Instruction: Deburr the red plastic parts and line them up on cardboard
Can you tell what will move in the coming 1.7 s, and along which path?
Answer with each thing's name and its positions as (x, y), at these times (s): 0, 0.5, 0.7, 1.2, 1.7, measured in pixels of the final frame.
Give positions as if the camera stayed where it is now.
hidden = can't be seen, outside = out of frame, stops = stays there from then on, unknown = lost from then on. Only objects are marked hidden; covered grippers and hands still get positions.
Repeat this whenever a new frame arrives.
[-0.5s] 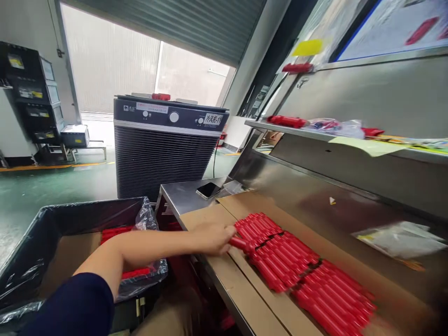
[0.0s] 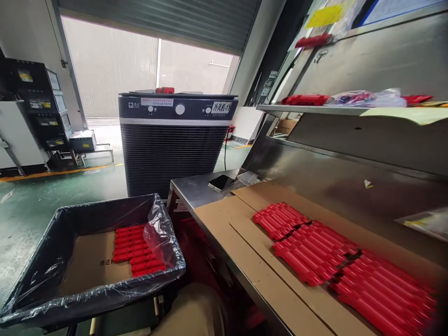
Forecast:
red plastic part: (252, 289) outside outside outside outside

